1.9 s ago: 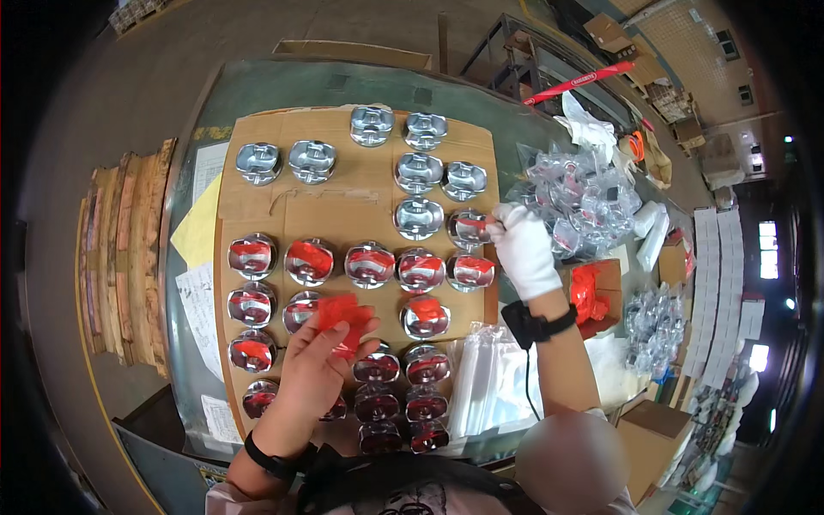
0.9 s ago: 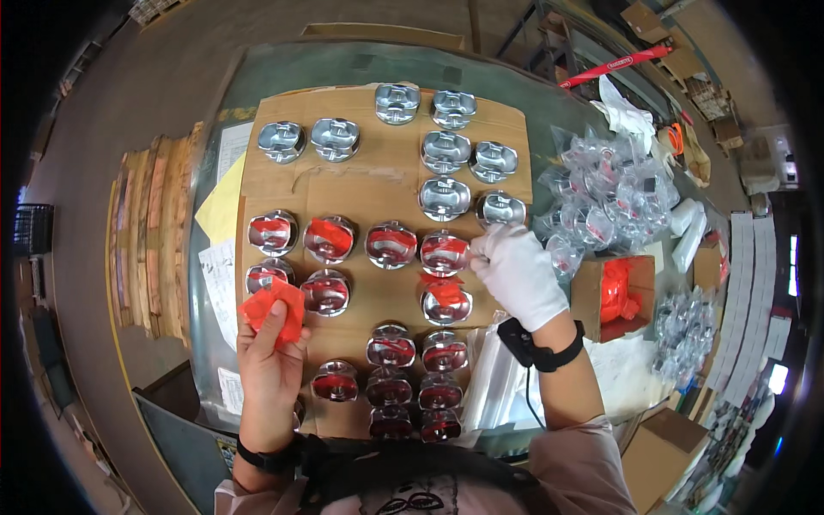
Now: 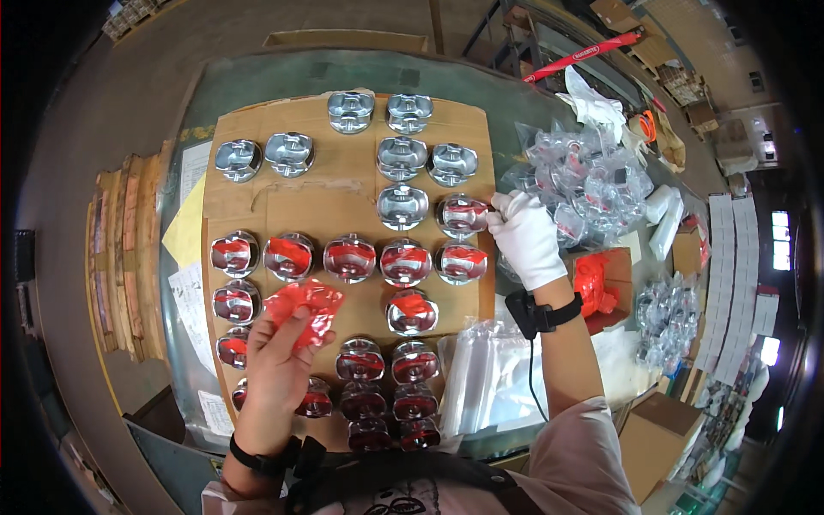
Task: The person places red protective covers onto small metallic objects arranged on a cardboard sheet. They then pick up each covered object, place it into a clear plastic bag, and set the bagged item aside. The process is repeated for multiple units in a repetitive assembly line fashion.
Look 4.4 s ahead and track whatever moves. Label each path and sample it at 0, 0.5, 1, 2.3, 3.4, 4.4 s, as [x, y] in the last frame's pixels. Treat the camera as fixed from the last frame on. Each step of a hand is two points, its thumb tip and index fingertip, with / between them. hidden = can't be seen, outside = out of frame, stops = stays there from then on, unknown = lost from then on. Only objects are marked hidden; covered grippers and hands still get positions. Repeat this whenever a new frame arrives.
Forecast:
first bunch of red covers: [304, 309] [349, 310] [359, 295] hidden hidden hidden
second bunch of red covers: hidden hidden hidden hidden [600, 267] [402, 371]
left hand: [296, 311]/[297, 291] [353, 297]/[358, 280] [372, 290]/[378, 276] [328, 422]/[333, 391] [575, 350]/[564, 335] [405, 367]/[409, 342]
right hand: [494, 213]/[495, 202] [484, 155]/[489, 154] [391, 283]/[394, 271] [647, 230]/[641, 222] [607, 271]/[600, 266] [540, 226]/[534, 214]

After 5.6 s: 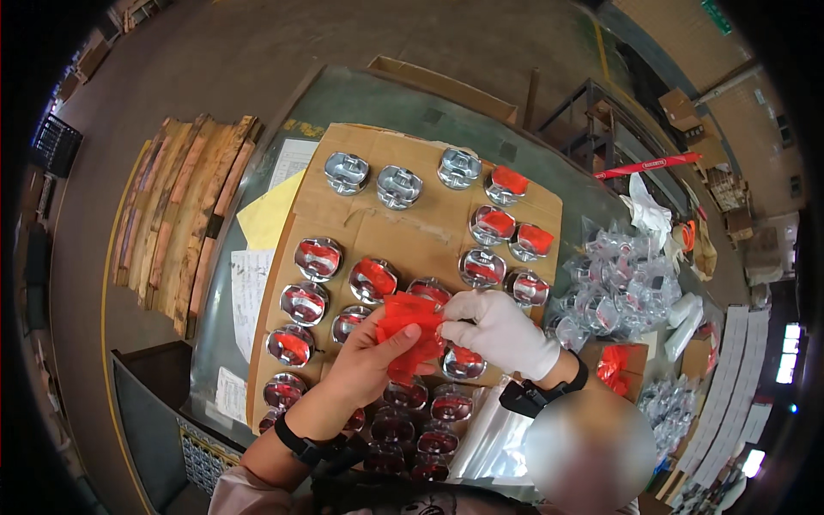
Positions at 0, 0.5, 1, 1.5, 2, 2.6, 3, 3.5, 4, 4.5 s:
second bunch of red covers: [409, 332] [372, 313] [378, 300] [343, 295] [351, 300] [296, 352] [357, 427] [605, 377] hidden hidden
red protective cover: hidden [484, 157] [469, 165] stops
clear plastic bag: hidden hidden hidden hidden hidden hidden hidden hidden [513, 422] [518, 450]
left hand: [411, 326]/[420, 308] [369, 303]/[374, 286] [383, 297]/[384, 273] [346, 284]/[352, 275] [349, 283]/[365, 268] [293, 336]/[306, 321] [363, 421]/[371, 402] [614, 376]/[608, 370] [518, 428]/[506, 426] [519, 464]/[514, 453]
right hand: [443, 331]/[441, 322] [503, 162]/[503, 163] [484, 166]/[486, 158] [415, 175]/[420, 168] [371, 264]/[375, 253] [339, 158]/[341, 148] [695, 374]/[686, 338] [593, 491]/[592, 488] [599, 455]/[593, 449] [546, 462]/[541, 457]

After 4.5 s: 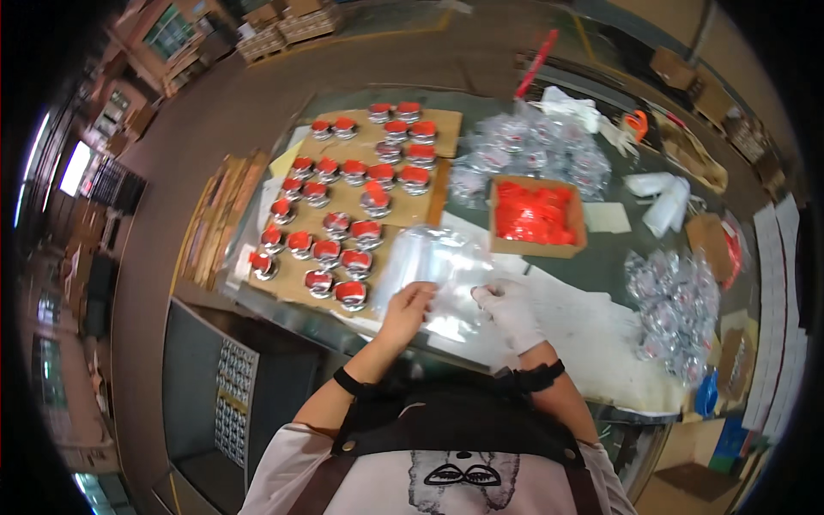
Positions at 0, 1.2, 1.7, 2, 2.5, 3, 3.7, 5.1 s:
shiny metal piston: [352, 295] [531, 342] [557, 344] [558, 341] [632, 371] stops
shiny metal piston: [355, 264] [355, 264] [355, 264] [355, 264] [355, 264] [369, 260] [432, 285] hidden
clear plastic bag: [444, 294] [531, 344] [554, 340] [557, 340] [632, 371] stops
clear plastic bag: hidden hidden hidden hidden [453, 287] [246, 263] [425, 286] hidden
left hand: [434, 293]/[435, 290] [540, 366]/[542, 363] [541, 352]/[545, 343] [525, 339]/[522, 330] [455, 311]/[455, 306] [248, 290]/[253, 286] [431, 299]/[438, 287] [453, 301]/[446, 300]
right hand: [467, 295]/[472, 304] [522, 352]/[521, 346] [562, 345]/[567, 338] [558, 351]/[561, 347] [475, 315]/[479, 305] [367, 271]/[375, 269] [417, 299]/[423, 286] [584, 302]/[590, 305]

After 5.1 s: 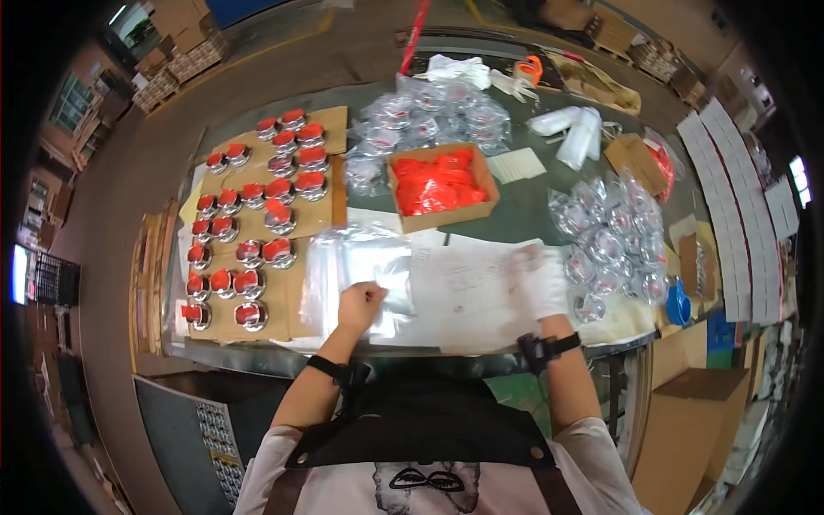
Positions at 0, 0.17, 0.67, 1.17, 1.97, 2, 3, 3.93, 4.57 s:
shiny metal piston: [279, 252] [279, 252] [285, 252] [348, 284] [499, 312] [499, 309] [589, 265] hidden hidden
shiny metal piston: [251, 315] [251, 315] [251, 315] [251, 315] [251, 315] [251, 315] [251, 315] [283, 307] hidden
clear plastic bag: [377, 277] [380, 281] [212, 311] [345, 281] [497, 309] [497, 306] [589, 265] hidden hidden
clear plastic bag: hidden hidden hidden hidden hidden hidden [381, 279] [191, 325] [286, 305]
left hand: [384, 293]/[378, 295] [376, 301]/[374, 298] [205, 332]/[209, 326] [333, 290]/[340, 291] [483, 315]/[479, 309] [483, 323]/[477, 312] [396, 291]/[383, 296] [204, 337]/[202, 329] [308, 327]/[317, 312]
right hand: [517, 255]/[524, 256] [399, 291]/[406, 292] [286, 262]/[292, 258] [354, 299]/[361, 280] [504, 311]/[511, 300] [505, 311]/[505, 303] [566, 263]/[568, 263] [263, 304]/[267, 302] [289, 327]/[294, 306]

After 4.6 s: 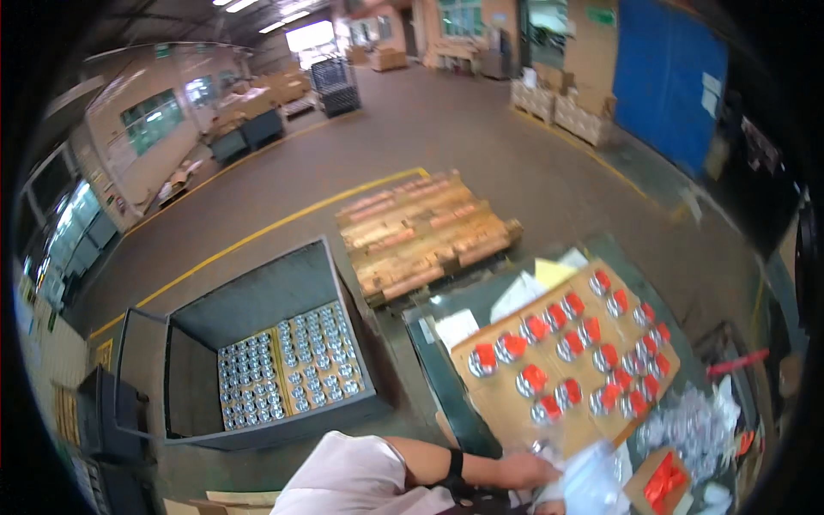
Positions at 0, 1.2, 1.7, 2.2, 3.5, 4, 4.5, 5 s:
shiny metal piston: [546, 409] [546, 409] [546, 409] [546, 409] [546, 409] [545, 407] [575, 430] [544, 427]
clear plastic bag: [546, 451] [569, 467] hidden hidden hidden hidden hidden hidden
clear plastic bag: hidden hidden [590, 495] [597, 493] [528, 383] [508, 367] [549, 428] [541, 424]
left hand: [541, 480]/[554, 478] [560, 469]/[572, 458] [588, 514]/[582, 506] [578, 502]/[577, 491] [503, 372]/[505, 370] [489, 368]/[493, 364] [536, 440]/[538, 437] [552, 439]/[564, 430]
right hand: [533, 465]/[547, 456] [565, 485]/[574, 475] unknown

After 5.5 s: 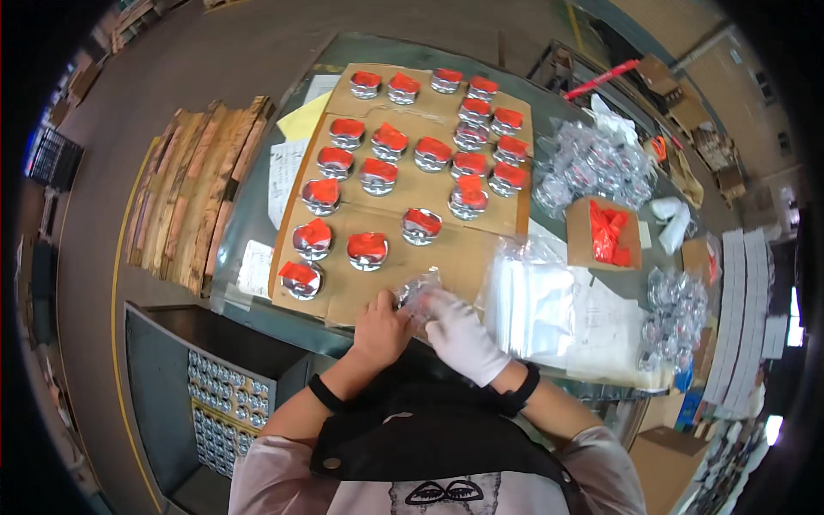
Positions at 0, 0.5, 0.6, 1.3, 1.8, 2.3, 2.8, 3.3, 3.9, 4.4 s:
shiny metal piston: [416, 299] [472, 317] [563, 335] [641, 358] stops
shiny metal piston: [421, 225] [421, 225] [421, 225] [421, 225] [418, 227] [470, 253] [459, 274] [444, 286] [616, 329] [669, 368]
clear plastic bag: [417, 295] [471, 313] [566, 335] [641, 358] stops
clear plastic bag: hidden hidden hidden [546, 309] [313, 246] [431, 269] [460, 273] [447, 284] [621, 330] [669, 368]
left hand: [412, 324]/[405, 318] [413, 292]/[410, 272] [457, 290]/[454, 276] [542, 305]/[538, 301] [318, 277]/[323, 266] [438, 290]/[436, 289] [445, 279]/[451, 280] [433, 305]/[430, 295] [510, 293]/[508, 276] [522, 303]/[511, 299]
right hand: [431, 319]/[428, 305] [478, 318]/[471, 307] [559, 337]/[555, 325] [570, 319]/[567, 317] [423, 247]/[424, 236] [475, 272]/[476, 271] [464, 283]/[456, 281] [458, 305]/[457, 288] [622, 341]/[618, 335] [662, 355]/[662, 354]

